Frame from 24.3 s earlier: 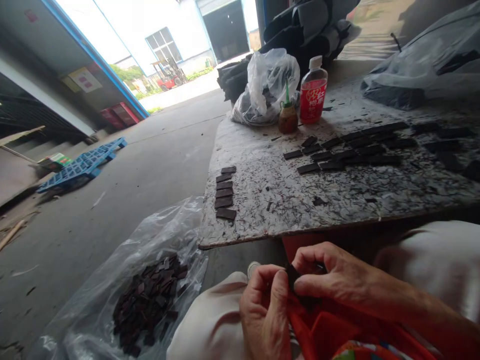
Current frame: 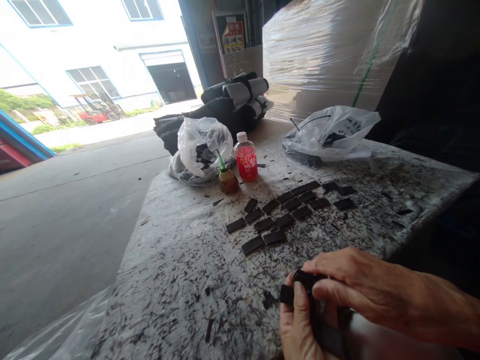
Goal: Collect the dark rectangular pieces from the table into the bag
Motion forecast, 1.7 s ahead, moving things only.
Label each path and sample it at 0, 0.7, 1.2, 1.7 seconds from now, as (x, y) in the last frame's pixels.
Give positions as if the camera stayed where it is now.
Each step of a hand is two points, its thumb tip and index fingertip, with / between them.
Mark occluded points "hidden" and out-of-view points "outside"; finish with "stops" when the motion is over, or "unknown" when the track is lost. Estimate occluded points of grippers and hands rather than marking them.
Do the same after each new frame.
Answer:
stack of dark rectangular pieces: (306, 297) (297, 298) (292, 303) (287, 307)
dark rectangular piece: (275, 237) (275, 237) (274, 239) (286, 261)
left hand: (294, 285)/(288, 280) (284, 281)/(278, 279) unknown
right hand: (324, 292)/(307, 288) (284, 241)/(284, 246) (277, 242)/(273, 238) (289, 270)/(295, 264)

